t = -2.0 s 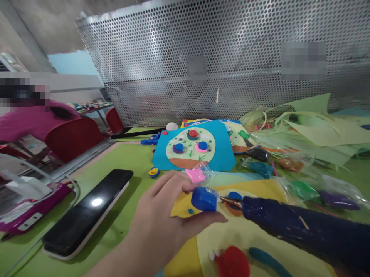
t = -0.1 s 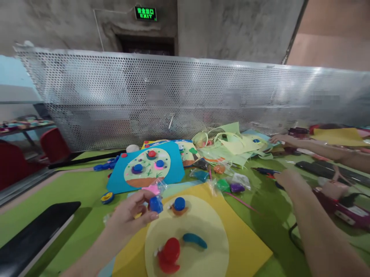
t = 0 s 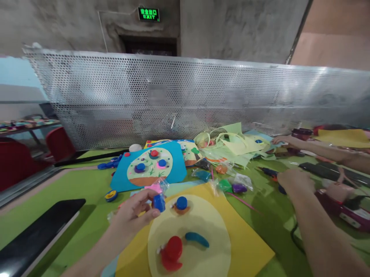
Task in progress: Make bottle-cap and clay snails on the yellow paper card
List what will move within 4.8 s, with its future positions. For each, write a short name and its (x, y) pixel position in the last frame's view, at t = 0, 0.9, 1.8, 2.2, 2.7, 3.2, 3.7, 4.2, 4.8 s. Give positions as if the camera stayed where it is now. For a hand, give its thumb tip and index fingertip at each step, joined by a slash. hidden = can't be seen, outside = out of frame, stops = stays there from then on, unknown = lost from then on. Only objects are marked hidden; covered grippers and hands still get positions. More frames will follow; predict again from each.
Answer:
blue bottle cap: (159, 203) (179, 229) (194, 187) (199, 189) (191, 234) (191, 241) (191, 238) (191, 237) (187, 236)
teal clay strip: (198, 239) (198, 239) (198, 239) (193, 243) (184, 259) (184, 262) (186, 258) (187, 254) (177, 244)
left hand: (159, 206)/(159, 201) (180, 248)/(180, 219) (185, 242)/(192, 213) (181, 243)/(180, 204) (170, 260)/(172, 207) (174, 252)/(176, 251) unknown

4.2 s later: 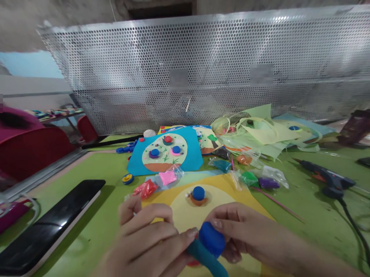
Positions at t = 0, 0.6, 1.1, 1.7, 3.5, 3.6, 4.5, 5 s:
blue bottle cap: (212, 239) (207, 236) (207, 240) (206, 238) (203, 239) (204, 233) (208, 248) (204, 247)
teal clay strip: (207, 259) (195, 245) (193, 243) (192, 236) (189, 226) (189, 225) (191, 253) (187, 248)
left hand: (189, 239)/(195, 241) (195, 267)/(192, 215) (196, 270)/(195, 212) (193, 243)/(193, 200) unknown
right hand: (207, 219)/(208, 238) (209, 222)/(206, 233) (211, 231)/(204, 232) (213, 236)/(209, 226) (209, 247)/(210, 231) (207, 236)/(208, 224) (207, 237)/(205, 233) (207, 240)/(204, 233)

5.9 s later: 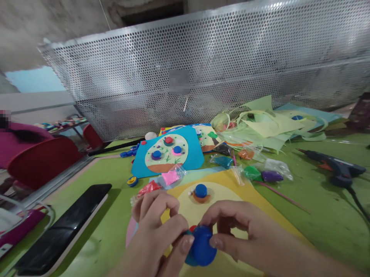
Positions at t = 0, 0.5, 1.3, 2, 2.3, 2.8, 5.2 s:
blue bottle cap: (203, 245) (204, 243) (207, 234) (206, 239) (205, 239) (203, 237) (225, 203)
teal clay strip: (190, 252) (188, 245) (190, 238) (190, 243) (189, 237) (188, 229) (217, 208)
left hand: (183, 229)/(182, 241) (168, 224)/(178, 209) (176, 220)/(173, 232) (186, 227)/(168, 248) (182, 240)/(173, 236) (172, 212)/(181, 222) (182, 215)/(184, 205)
right hand: (208, 240)/(202, 234) (207, 234)/(202, 231) (204, 225)/(207, 225) (204, 231)/(206, 229) (206, 230)/(209, 228) (205, 235)/(210, 226) (290, 124)/(287, 122)

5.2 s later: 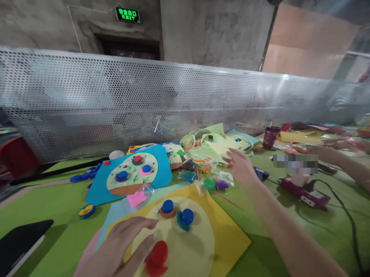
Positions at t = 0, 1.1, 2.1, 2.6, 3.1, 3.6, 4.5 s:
bag of teal clay: (187, 176) (187, 176) (187, 176) (187, 176) (187, 176) (166, 188) (185, 181)
left hand: (147, 236)/(150, 226) (136, 243)/(152, 234) (151, 248)/(167, 223) (156, 251)/(168, 229) (146, 246)/(168, 216) (135, 217)/(139, 199) (132, 223)/(140, 211)
right hand: (228, 149)/(227, 147) (189, 232)/(184, 213) (188, 217)/(187, 209) (185, 204)/(196, 216) (192, 182)/(191, 172) (174, 192)/(167, 178) (188, 187)/(187, 176)

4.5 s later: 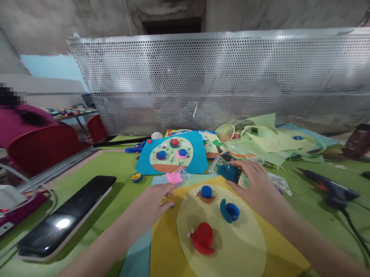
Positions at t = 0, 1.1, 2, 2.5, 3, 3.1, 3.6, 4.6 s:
bag of teal clay: (228, 172) (232, 161) stops
small teal clay bit: (172, 205) (211, 213) (195, 210) (193, 206) (192, 201) (193, 202) (192, 207) (190, 203)
left hand: (172, 197)/(178, 188) (193, 232)/(208, 214) (192, 207)/(190, 208) (192, 208)/(199, 196) (188, 204)/(199, 196) (188, 204)/(200, 199) (192, 208)/(199, 201) (189, 205)/(195, 200)
right hand: (230, 178)/(229, 167) (205, 227)/(202, 233) (228, 176)/(231, 191) (222, 184)/(223, 191) (231, 180)/(225, 187) (232, 185)/(223, 184) (226, 183)/(222, 187) (238, 212)/(229, 205)

